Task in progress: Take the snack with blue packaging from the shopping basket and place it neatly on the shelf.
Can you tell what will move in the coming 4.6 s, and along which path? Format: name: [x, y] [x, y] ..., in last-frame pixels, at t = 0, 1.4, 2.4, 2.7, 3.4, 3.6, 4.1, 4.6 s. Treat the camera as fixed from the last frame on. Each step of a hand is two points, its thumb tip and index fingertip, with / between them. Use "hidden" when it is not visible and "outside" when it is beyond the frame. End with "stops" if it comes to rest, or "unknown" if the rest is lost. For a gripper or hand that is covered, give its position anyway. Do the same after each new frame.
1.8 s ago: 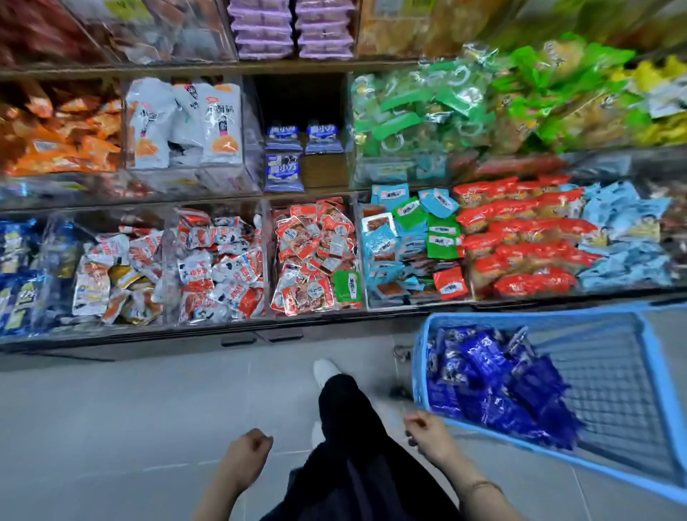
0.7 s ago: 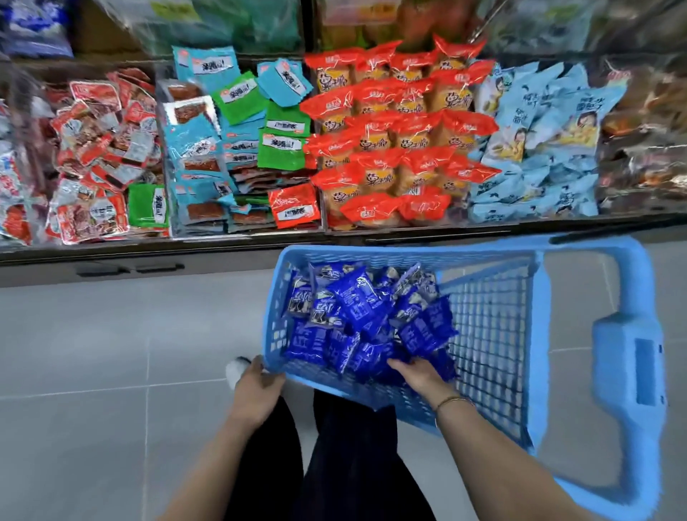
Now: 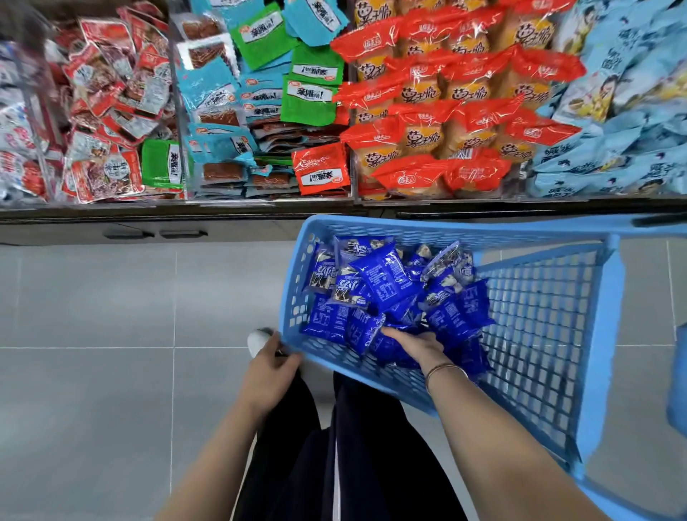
blue snack packet: hidden [383, 378] outside outside outside outside outside outside
blue snack packet: hidden [334, 360] outside outside outside outside outside outside
left hand: [300, 353]/[292, 331] [333, 297]/[375, 306] outside/[32, 267] outside outside outside outside outside
right hand: [379, 328]/[425, 337] [378, 331]/[391, 290] [11, 282]/[69, 264] [20, 228]/outside outside outside outside outside

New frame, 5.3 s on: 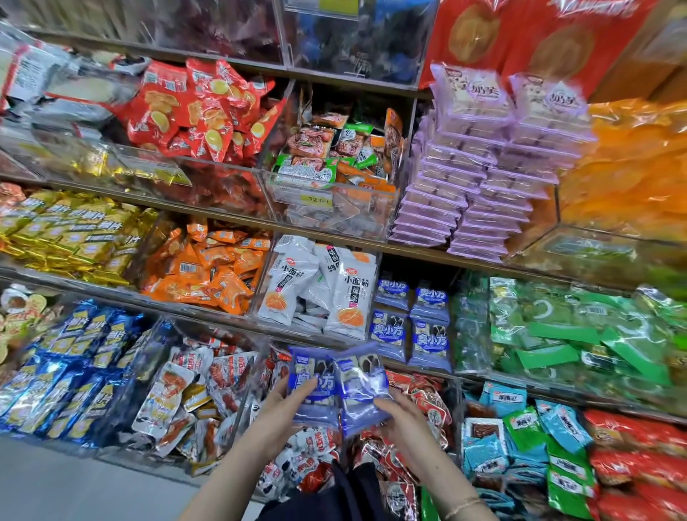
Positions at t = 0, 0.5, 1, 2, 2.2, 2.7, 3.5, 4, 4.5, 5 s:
blue snack packet: [362, 387] [405, 307] [431, 299] [431, 299] [431, 299] hidden hidden hidden hidden hidden
blue snack packet: [312, 384] [293, 381] [278, 395] [404, 380] [419, 341] [433, 303] stops
left hand: [317, 376]/[296, 367] [295, 386]/[291, 377] [278, 401]/[277, 388] [325, 368]/[316, 331] [320, 386]/[314, 331] [319, 390]/[313, 332] [326, 390]/[311, 331] [324, 381]/[313, 327] outside outside
right hand: [371, 405]/[372, 391] [417, 325]/[414, 320] [404, 301]/[404, 297] [416, 387]/[412, 387] [421, 346]/[419, 347] [434, 317]/[444, 315] [428, 319]/[425, 316] [431, 320]/[425, 317] [439, 491]/[430, 486] outside

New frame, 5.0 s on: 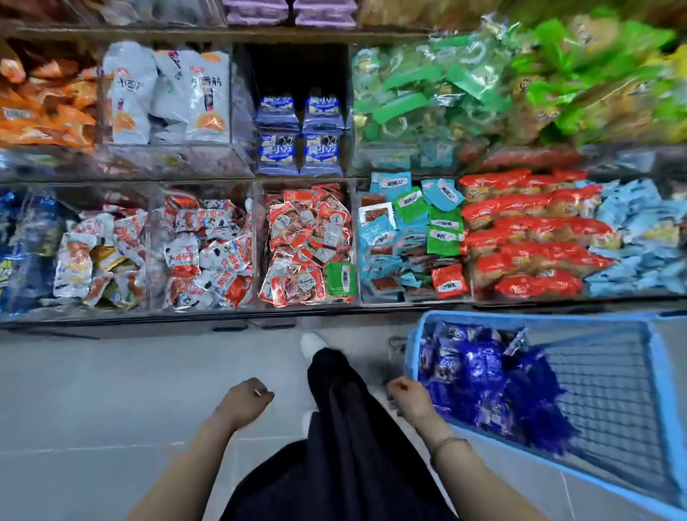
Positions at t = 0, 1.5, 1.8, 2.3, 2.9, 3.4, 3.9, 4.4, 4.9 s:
blue snack packet: hidden hidden hidden [558, 419] [536, 382] [514, 368] [546, 386] [513, 365] [435, 369]
blue snack packet: hidden hidden hidden hidden hidden [491, 385] [519, 399] [466, 378] [298, 386]
blue snack packet: hidden hidden hidden hidden hidden [484, 396] [511, 411] [444, 390] [268, 405]
left hand: [271, 393]/[265, 398] [467, 476]/[447, 416] [462, 477]/[447, 417] [460, 436]/[451, 417] [540, 384]/[525, 374] [502, 382]/[497, 377] [513, 376]/[525, 389] [470, 400]/[458, 383] [294, 406]/[285, 383]
right hand: [391, 392]/[389, 399] [542, 416]/[562, 417] [534, 422]/[554, 413] [553, 425]/[556, 426] [530, 404]/[534, 373] [508, 372]/[507, 359] [540, 399]/[516, 392] [502, 377]/[492, 362] [441, 383]/[452, 383]

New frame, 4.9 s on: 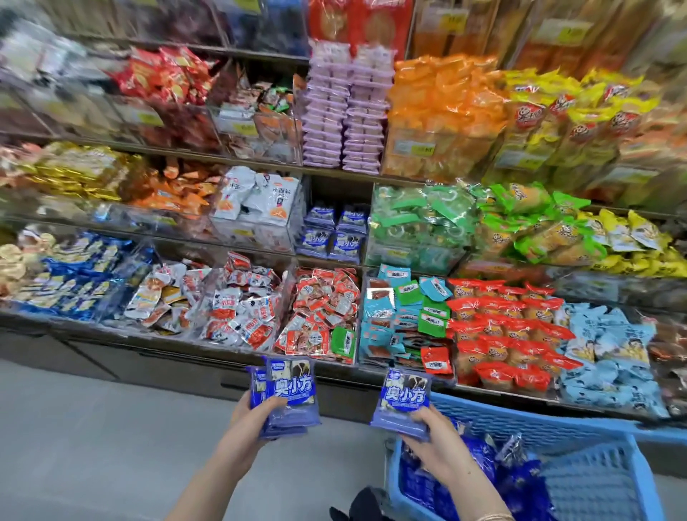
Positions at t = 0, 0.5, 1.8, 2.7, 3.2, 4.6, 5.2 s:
blue snack packet: [403, 402] [368, 335] [321, 210] stops
blue snack packet: [292, 391] [268, 333] [252, 244] [314, 240] [351, 217] stops
blue snack packet: [266, 400] [245, 339] [232, 241] [267, 239] [257, 239] [317, 235] [315, 236]
left hand: [286, 405]/[283, 388] [264, 339]/[263, 329] [246, 241]/[243, 235] [270, 231]/[267, 239] [258, 233]/[256, 237] [271, 255]/[263, 226] [268, 255]/[262, 220]
right hand: [409, 422]/[415, 417] [373, 347]/[377, 341] [331, 212]/[333, 213] [321, 230]/[316, 239] [353, 207]/[351, 211] [320, 243]/[328, 243] [323, 249]/[323, 251]

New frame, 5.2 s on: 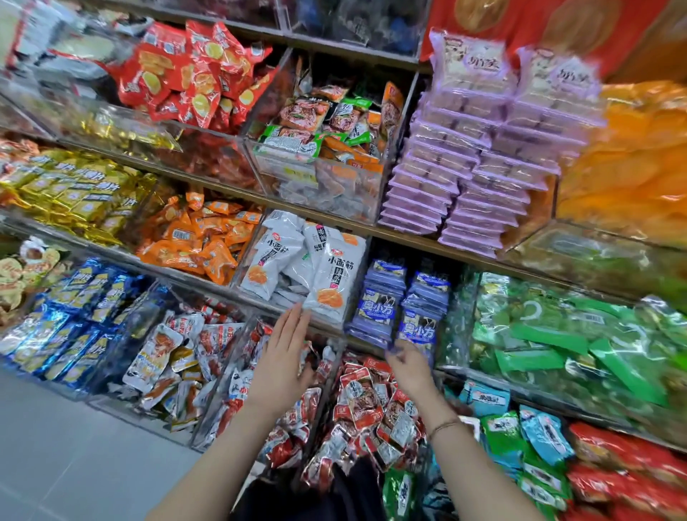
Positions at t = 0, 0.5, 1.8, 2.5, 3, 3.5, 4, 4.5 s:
left hand: [308, 362]/[305, 311] outside outside outside outside outside outside outside
right hand: [386, 349]/[384, 348] outside outside outside outside outside outside outside

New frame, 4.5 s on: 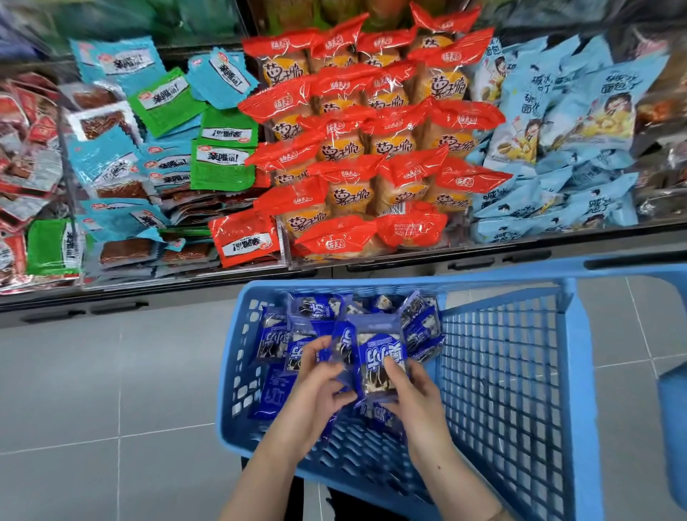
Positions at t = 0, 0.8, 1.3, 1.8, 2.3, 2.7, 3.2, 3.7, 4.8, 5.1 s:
stack of blue snack packets: [365, 356] [371, 350] [354, 362] [292, 368] [316, 353] [313, 361] [318, 380] [288, 385] outside outside
blue snack packet: [420, 322] [420, 322] [420, 322] [410, 327] [418, 339] [380, 354] [317, 365] [286, 371] outside hidden
blue snack packet: hidden hidden hidden hidden hidden [424, 350] [424, 350] [410, 361] [57, 366] outside
left hand: [347, 363]/[343, 342] [340, 332]/[344, 328] [362, 366]/[346, 343] [291, 372]/[288, 358] [307, 355]/[303, 344] [313, 360]/[310, 348] [327, 389]/[316, 362] [295, 391]/[289, 369] outside outside
right hand: [382, 354]/[383, 350] [376, 356]/[372, 340] [346, 372]/[348, 343] [413, 344]/[425, 319] [434, 340]/[447, 334] [394, 366]/[397, 369] [391, 361]/[384, 351] [414, 379]/[421, 351] [181, 369]/[171, 309] outside

